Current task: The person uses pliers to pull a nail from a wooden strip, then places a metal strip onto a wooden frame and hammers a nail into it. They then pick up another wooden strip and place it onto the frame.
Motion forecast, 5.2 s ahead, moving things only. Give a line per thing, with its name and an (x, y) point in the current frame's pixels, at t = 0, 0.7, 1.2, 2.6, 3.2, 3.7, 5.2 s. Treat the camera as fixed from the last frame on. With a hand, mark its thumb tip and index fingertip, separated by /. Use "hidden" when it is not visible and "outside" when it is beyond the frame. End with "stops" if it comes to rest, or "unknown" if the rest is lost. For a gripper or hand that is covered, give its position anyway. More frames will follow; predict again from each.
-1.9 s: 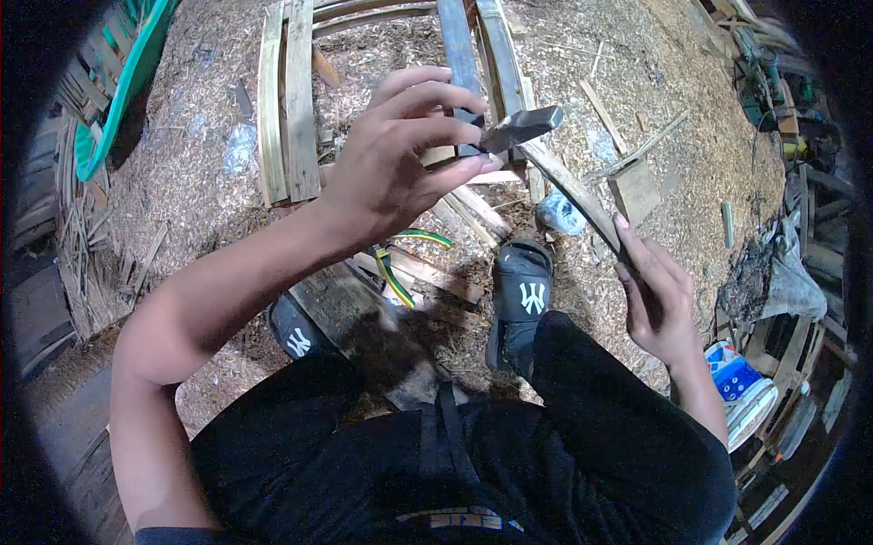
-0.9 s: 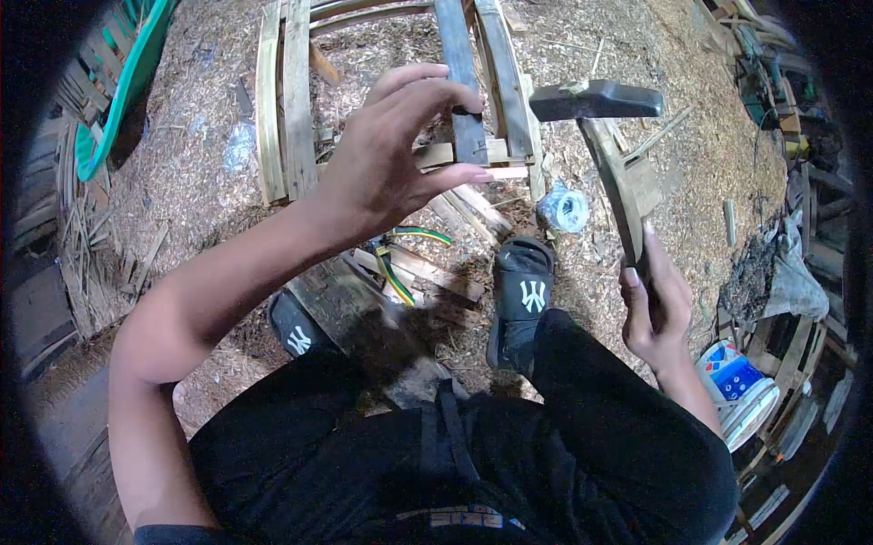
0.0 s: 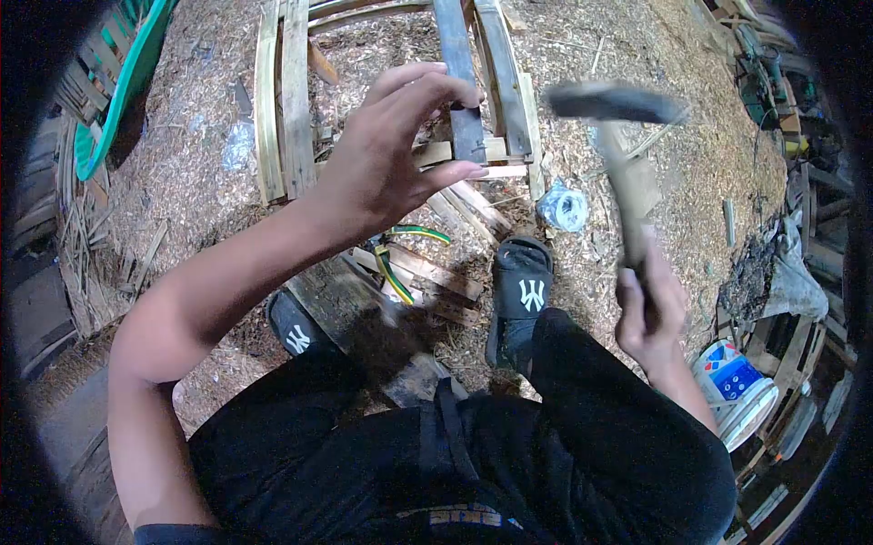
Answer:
hammer with wooden handle: (625, 188) (572, 193) (565, 195) (560, 194) (571, 187) (570, 187) (582, 169)
left hand: (464, 166)/(481, 100) (461, 163)/(477, 97) (467, 166)/(479, 93) (466, 170)/(475, 84) (468, 170)/(475, 83) (469, 172)/(479, 78) (466, 115)/(468, 108)
right hand: (619, 271)/(625, 223) (623, 265)/(620, 219) (623, 260)/(620, 216) (626, 256)/(624, 209) (622, 260)/(617, 213) (616, 260)/(608, 212) (603, 247)/(606, 197)

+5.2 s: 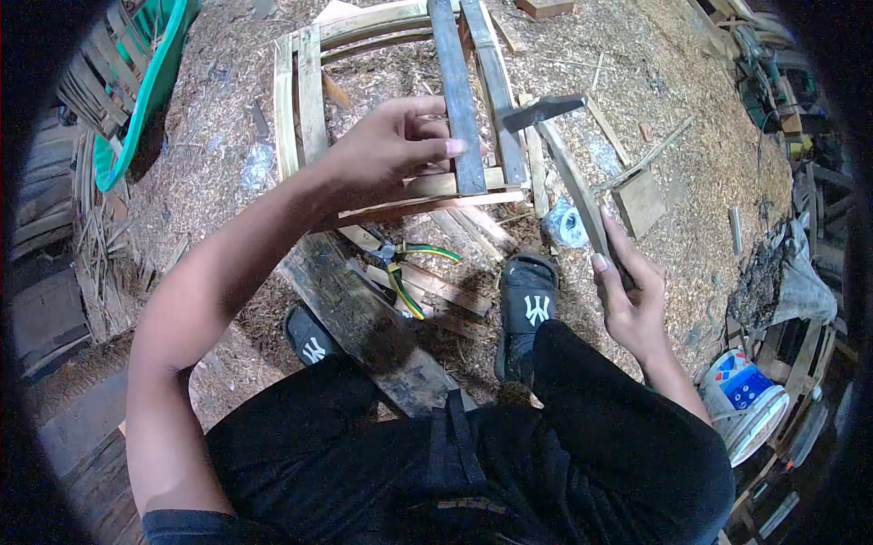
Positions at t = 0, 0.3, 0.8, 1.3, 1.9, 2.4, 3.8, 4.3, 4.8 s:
hammer with wooden handle: (576, 188) (576, 194) (534, 244) (512, 270) (483, 298) (485, 299) (546, 263) (603, 235) (554, 245)
left hand: (464, 143)/(467, 136) (464, 143)/(462, 124) (386, 194)/(406, 124) (388, 216)/(399, 166) (383, 213)/(386, 174) (381, 217)/(385, 177) (391, 215)/(385, 182) (386, 219)/(394, 173) (383, 224)/(384, 163)
right hand: (597, 261)/(599, 213) (601, 265)/(601, 220) (603, 307)/(587, 257) (601, 331)/(565, 285) (590, 331)/(550, 292) (592, 336)/(563, 287) (610, 318)/(579, 260) (618, 298)/(622, 247) (596, 287)/(591, 235)

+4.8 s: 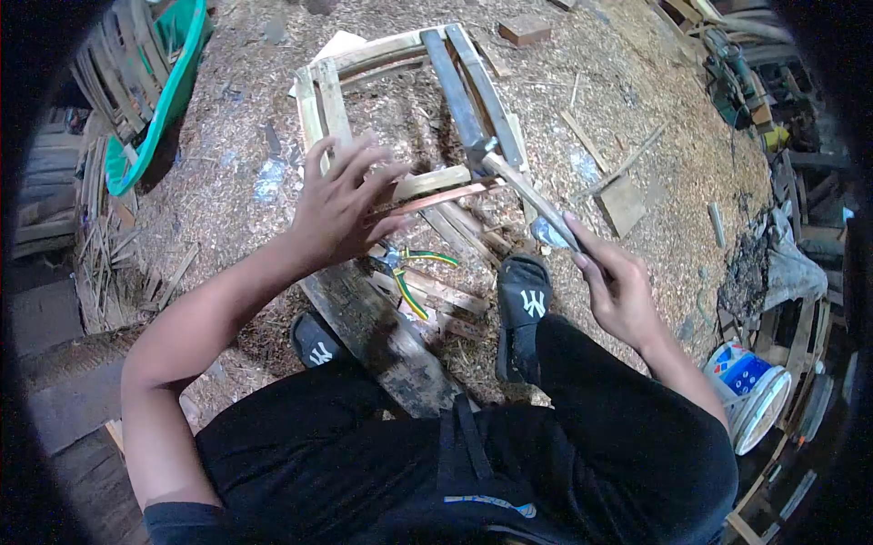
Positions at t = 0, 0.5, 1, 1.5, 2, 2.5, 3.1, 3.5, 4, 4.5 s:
hammer with wooden handle: (537, 204) (548, 154) (538, 171) stops
pale wooden strip: (522, 170) (522, 170) (522, 170) (522, 170) (522, 170) (536, 159) (553, 160) (560, 151) (542, 128) (470, 64)
left hand: (394, 218)/(397, 164) (346, 134)/(298, 118) (330, 126)/(324, 114) (323, 124)/(317, 113) (290, 195)/(285, 198) (303, 204)/(306, 199) (292, 212)/(293, 206) (289, 212)/(288, 207) (289, 208)/(289, 203) (286, 205)/(287, 201)
right hand: (581, 259)/(570, 212) (556, 186)/(561, 164) (510, 134)/(504, 124) (508, 137)/(504, 126) (540, 184)/(537, 175) (538, 187)/(540, 186) (544, 193)/(542, 185) (540, 192)/(541, 170) (546, 175)/(547, 147) (593, 169)/(552, 111)

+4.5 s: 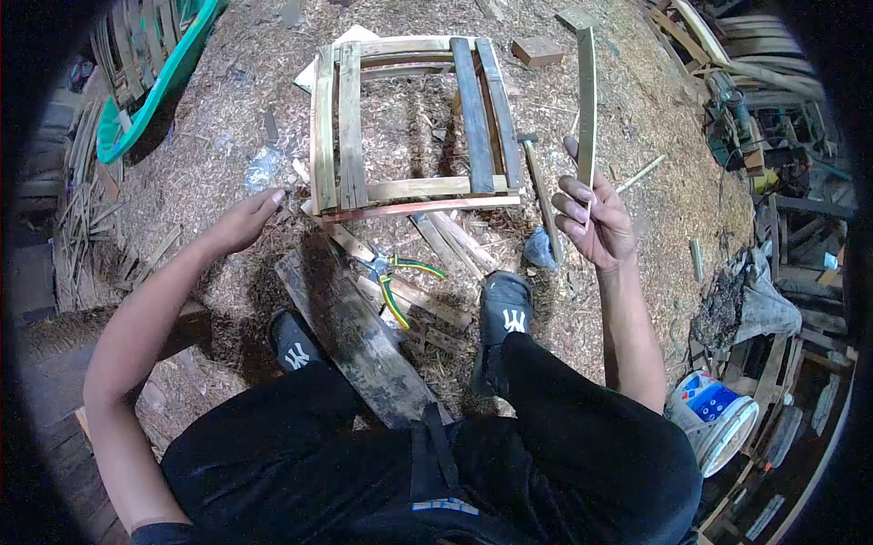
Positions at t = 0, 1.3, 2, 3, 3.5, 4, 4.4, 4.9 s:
hammer with wooden handle: (542, 195) (542, 195) (542, 195) (542, 195) (542, 195) (542, 195) (539, 195) (598, 124)
pale wooden strip: (587, 123) (393, 107) (332, 80) (343, 105) (347, 110) (314, 139) (249, 184) (179, 331)
left hand: (280, 198)/(280, 193) (273, 183)/(279, 179) (304, 81)/(311, 83) (370, 88)/(376, 94) (365, 93)/(370, 82) (319, 144)/(323, 117) (276, 176)/(285, 144) (216, 293)/(208, 244)
right hand: (600, 204)/(565, 142) (449, 138)/(460, 77) (430, 134)/(434, 113) (539, 128)/(525, 110) (572, 146)/(560, 129) (570, 180)/(565, 169) (543, 208)/(549, 193) (599, 140)/(601, 133)

